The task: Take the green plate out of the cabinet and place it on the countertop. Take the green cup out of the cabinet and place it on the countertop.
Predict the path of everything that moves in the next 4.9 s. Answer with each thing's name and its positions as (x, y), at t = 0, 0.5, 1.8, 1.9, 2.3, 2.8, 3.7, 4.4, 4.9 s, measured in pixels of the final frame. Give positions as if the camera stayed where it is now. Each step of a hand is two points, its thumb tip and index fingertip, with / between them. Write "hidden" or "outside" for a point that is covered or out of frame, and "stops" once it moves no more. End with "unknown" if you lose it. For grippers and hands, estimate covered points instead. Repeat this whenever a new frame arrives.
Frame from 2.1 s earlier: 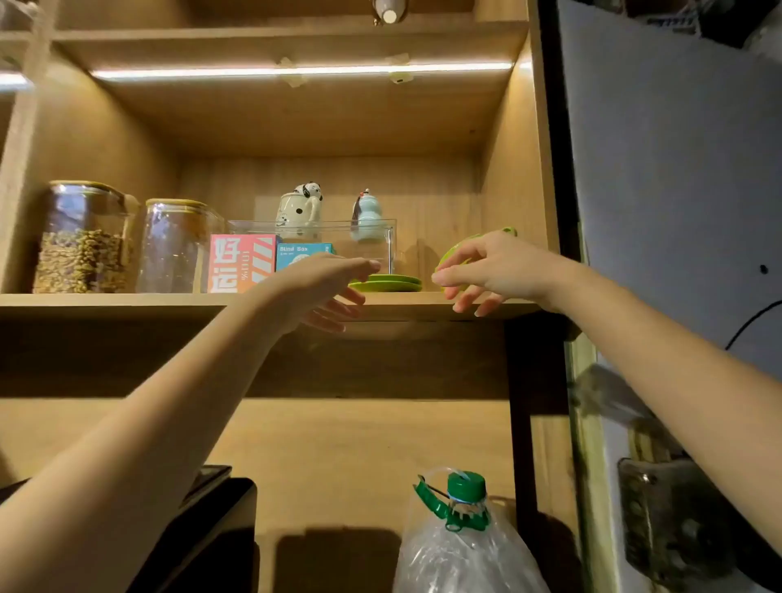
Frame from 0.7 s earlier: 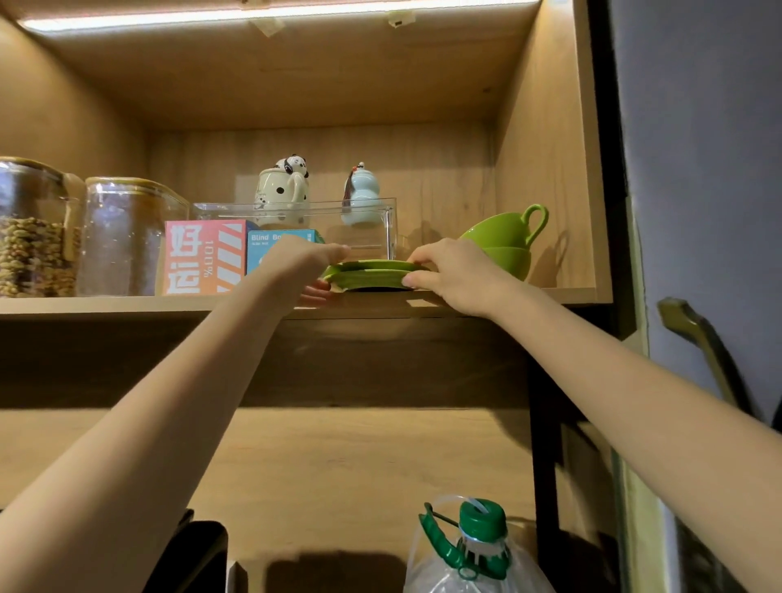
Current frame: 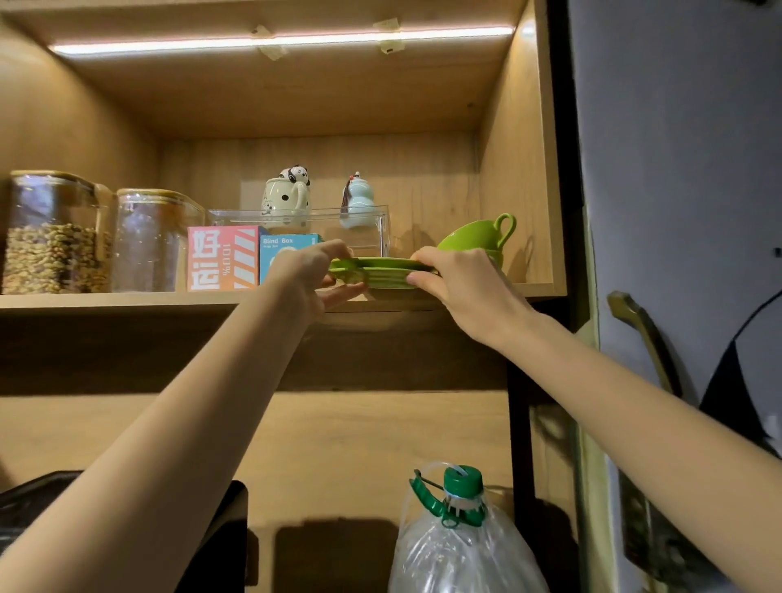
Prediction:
green saucer: (381, 264) (404, 409) outside outside outside outside hidden hidden hidden
green saucer: (380, 279) (396, 418) hidden hidden hidden hidden hidden hidden hidden
left hand: (359, 261)/(342, 259) (349, 395)/(355, 394) outside outside outside outside (452, 534)/(448, 504) (452, 264)/(428, 248) (466, 251)/(446, 278)
right hand: (407, 267)/(405, 259) (462, 381)/(465, 385) outside outside outside outside (494, 562)/(490, 522) (506, 268)/(512, 246) (500, 236)/(507, 232)

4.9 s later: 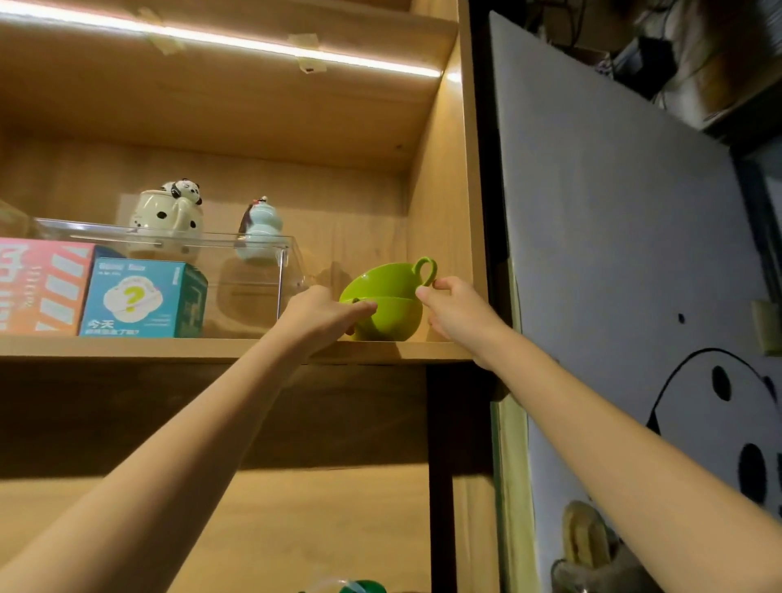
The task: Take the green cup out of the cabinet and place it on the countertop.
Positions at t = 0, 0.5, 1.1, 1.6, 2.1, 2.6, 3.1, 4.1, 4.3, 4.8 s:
green cup: (385, 282) (386, 282) (393, 258) (414, 279) outside hidden hidden hidden hidden hidden
green cup: (387, 318) (384, 316) (390, 304) (410, 350) outside hidden hidden hidden hidden hidden
left hand: (376, 299)/(353, 331) (370, 298)/(353, 315) (369, 277)/(362, 296) (375, 309)/(367, 326) outside unknown
right hand: (417, 283)/(428, 279) (401, 296)/(421, 284) (418, 268)/(433, 260) (460, 292)/(481, 261) outside unknown

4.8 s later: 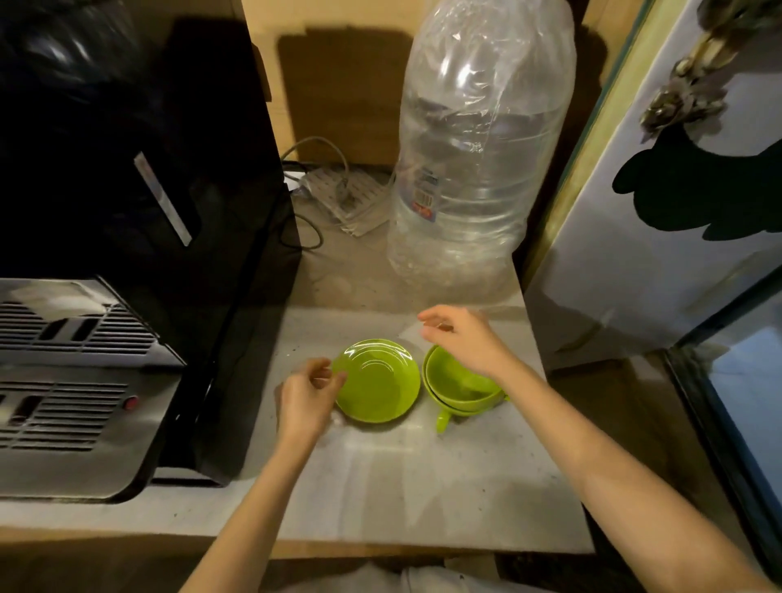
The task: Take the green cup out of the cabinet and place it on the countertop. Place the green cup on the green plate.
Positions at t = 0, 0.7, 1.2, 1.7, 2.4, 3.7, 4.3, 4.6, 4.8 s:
green saucer: (375, 380) (373, 378) (339, 423) (350, 494) (360, 484) (367, 502) stops
green cup: (466, 375) (466, 375) (466, 375) (466, 375) (466, 375) (468, 369) (464, 363) (455, 342) (446, 342)
green cup: (461, 405) (461, 405) (461, 405) (461, 405) (461, 405) (461, 406) (455, 403) (407, 360) (386, 346)
left hand: (343, 371)/(330, 362) (340, 388)/(331, 385) (295, 432)/(286, 424) (309, 477)/(304, 469) (321, 460)/(318, 448) (448, 419)/(450, 433) (436, 413)/(439, 420) (399, 396)/(401, 394) (372, 387)/(376, 384)
right hand: (420, 331)/(416, 320) (396, 352)/(397, 346) (369, 388)/(372, 376) (391, 463)/(398, 455) (401, 456)/(406, 448) (514, 380)/(511, 390) (511, 384)/(505, 392) (508, 364)/(498, 375) (504, 367)/(488, 378)

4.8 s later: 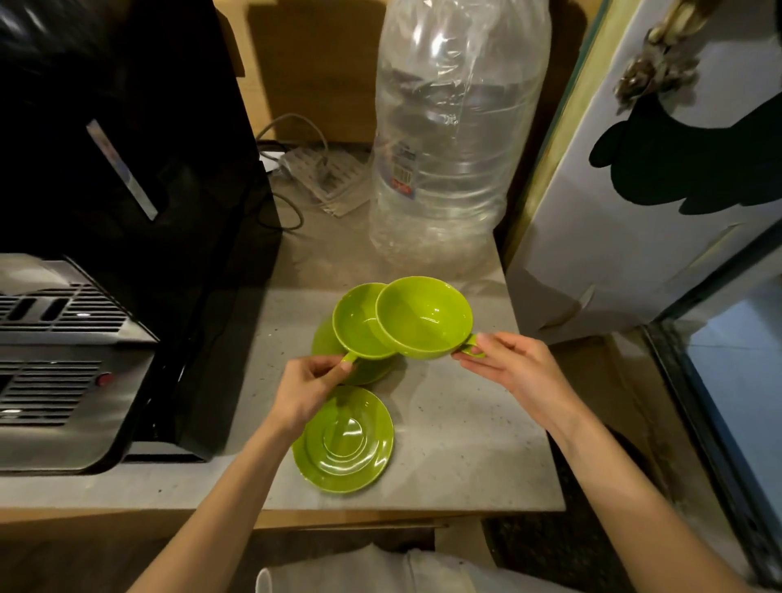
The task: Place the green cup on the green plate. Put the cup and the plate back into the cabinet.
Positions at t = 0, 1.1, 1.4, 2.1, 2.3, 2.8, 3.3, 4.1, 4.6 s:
green saucer: (349, 356) (349, 356) (349, 356) (349, 356) (349, 356) (353, 362) (380, 303) outside hidden
green cup: (424, 315) (343, 429) (343, 429) (343, 430) (343, 430) (343, 430) (343, 430) hidden hidden
green cup: (365, 322) (355, 329) (353, 330) (354, 331) (354, 331) (355, 333) (386, 273) outside hidden
left hand: (352, 361)/(356, 359) (324, 365)/(333, 363) (321, 362)/(328, 365) (294, 347)/(302, 344) (306, 349)/(308, 342) (317, 349)/(317, 343) (340, 289)/(341, 280) outside unknown
right hand: (478, 336)/(464, 349) (397, 434)/(387, 438) (391, 437)/(381, 429) (411, 352)/(405, 345) (399, 349)/(400, 340) (393, 358)/(393, 346) (426, 309)/(423, 291) outside unknown

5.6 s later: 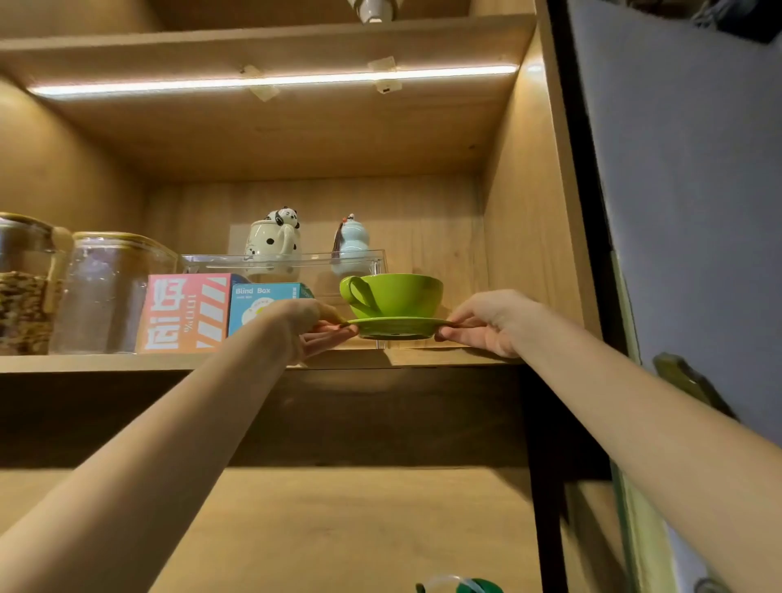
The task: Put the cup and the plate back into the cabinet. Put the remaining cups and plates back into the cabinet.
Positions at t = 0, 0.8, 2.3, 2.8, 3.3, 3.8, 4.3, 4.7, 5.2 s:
green saucer: (396, 325) (386, 339) (355, 344) stops
green cup: (397, 296) (387, 312) (364, 312) stops
left hand: (346, 329)/(345, 331) (338, 337)/(326, 339) (327, 343)/(311, 344) outside unknown
right hand: (448, 333)/(449, 329) (432, 342)/(438, 338) (444, 346)/(448, 345) outside unknown

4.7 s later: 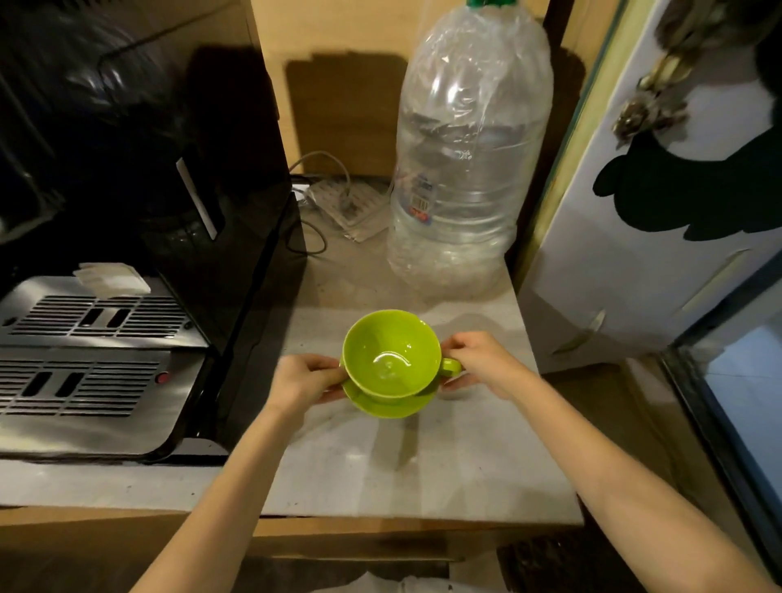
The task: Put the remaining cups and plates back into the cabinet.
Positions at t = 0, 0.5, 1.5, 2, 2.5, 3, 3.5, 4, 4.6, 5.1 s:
green saucer: (390, 400) (448, 197) outside hidden outside outside outside outside outside outside
green cup: (392, 355) (449, 139) outside hidden outside outside outside outside outside outside
left hand: (346, 374)/(348, 370) (381, 171)/(392, 170) outside unknown
right hand: (438, 356)/(435, 359) (509, 161)/(502, 170) outside unknown

